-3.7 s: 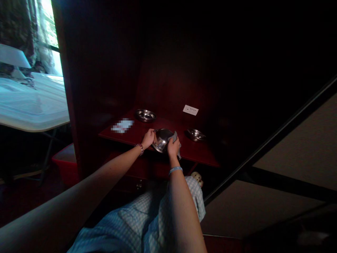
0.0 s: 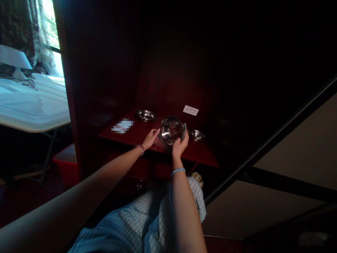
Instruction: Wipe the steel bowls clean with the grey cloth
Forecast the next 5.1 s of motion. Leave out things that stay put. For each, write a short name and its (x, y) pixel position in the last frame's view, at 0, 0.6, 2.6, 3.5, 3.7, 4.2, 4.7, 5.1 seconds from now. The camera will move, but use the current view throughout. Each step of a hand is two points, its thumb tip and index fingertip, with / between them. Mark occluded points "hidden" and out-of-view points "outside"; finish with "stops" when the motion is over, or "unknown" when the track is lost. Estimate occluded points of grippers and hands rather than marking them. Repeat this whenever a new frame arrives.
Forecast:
large steel bowl: (172, 131) (168, 132) (168, 137) stops
grey cloth: (184, 132) (173, 144) (187, 136) (168, 141) (168, 144) (164, 144) (166, 144) (160, 143)
left hand: (159, 130)/(159, 132) (162, 136)/(163, 137) (159, 139)/(161, 139) (160, 138)/(161, 138) (160, 138)/(161, 140) (159, 138)/(159, 139) (160, 132)/(160, 139) (158, 130)/(160, 138)
right hand: (180, 139)/(185, 127) (173, 139)/(178, 134) (184, 137)/(185, 133) (173, 134)/(172, 133) (172, 138)/(172, 134) (163, 144)/(162, 140) (167, 143)/(168, 141) (158, 145)/(158, 139)

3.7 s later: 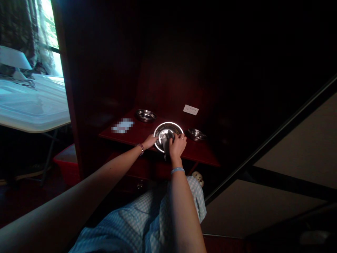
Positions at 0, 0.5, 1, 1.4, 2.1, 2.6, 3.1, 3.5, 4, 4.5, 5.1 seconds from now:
grey cloth: (168, 143) (164, 144) (166, 144) (160, 143) (160, 142) (162, 144) (171, 139) (166, 134) (159, 142) stops
left hand: (160, 138)/(161, 139) (159, 138)/(159, 139) (160, 132)/(160, 139) stops
right hand: (172, 138)/(172, 134) (163, 144)/(162, 140) (167, 142)/(168, 141) (158, 144)/(158, 138) (159, 144)/(158, 139) (166, 143)/(167, 145) (167, 143)/(173, 137) (161, 142)/(166, 133) (155, 144)/(158, 137) (157, 147)/(158, 140) (163, 140)/(161, 138)

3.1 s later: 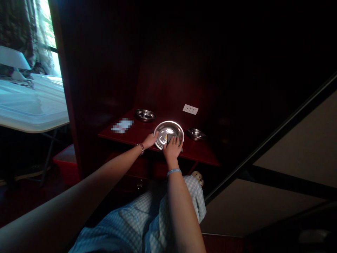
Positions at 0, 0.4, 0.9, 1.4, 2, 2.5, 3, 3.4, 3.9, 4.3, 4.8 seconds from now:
grey cloth: (171, 138) (165, 134) (158, 142) (159, 143) (160, 142) (161, 139) (162, 139) (164, 137) (164, 140) stops
right hand: (167, 143)/(173, 137) (161, 141)/(165, 133) (154, 144)/(157, 136) (157, 147)/(157, 139) (163, 140)/(161, 138) (164, 140)/(163, 134) (165, 139)/(165, 132) (169, 136)/(167, 131) (171, 139)/(172, 134) (166, 138)/(163, 135) (161, 143)/(163, 141)

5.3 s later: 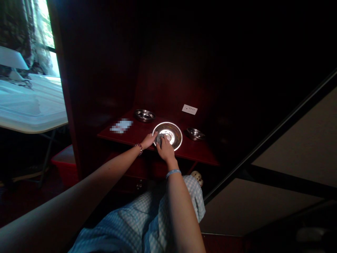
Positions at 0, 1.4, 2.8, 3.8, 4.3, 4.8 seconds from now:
grey cloth: (160, 140) (157, 142) (161, 142) (163, 135) (160, 143) (167, 136)
right hand: (158, 143)/(161, 137) (152, 148)/(158, 137) (164, 139)/(162, 137) (164, 144)/(164, 132) (161, 143)/(161, 142) (173, 136)/(171, 133)

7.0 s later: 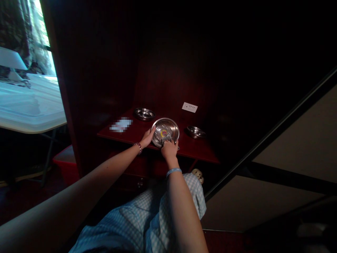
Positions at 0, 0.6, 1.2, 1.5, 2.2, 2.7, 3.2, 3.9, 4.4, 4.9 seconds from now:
grey cloth: (166, 141) (160, 140) (189, 127) (176, 130) (181, 130) (178, 131) (176, 131) (178, 132) (176, 135) (177, 135)
right hand: (165, 145)/(163, 143) (165, 138)/(161, 135) (187, 135)/(190, 126) (181, 135)/(175, 128) (185, 136)/(180, 132) (184, 137)/(179, 133) (182, 136)/(177, 133) (178, 132)/(182, 130) (177, 133)/(179, 133) (176, 135)/(178, 135)

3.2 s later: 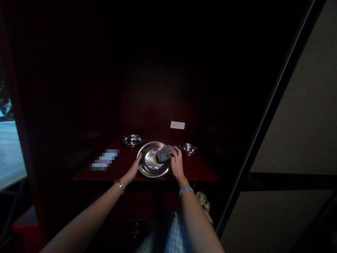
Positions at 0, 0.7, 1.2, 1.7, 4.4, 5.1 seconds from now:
grey cloth: (165, 153) (168, 154) (166, 157) (168, 157) (171, 157) (167, 161)
right hand: (173, 157)/(167, 156) (168, 154)/(172, 151) (167, 156)/(170, 155) (166, 157)/(169, 157) (167, 157)/(168, 166) (163, 160)/(165, 168)

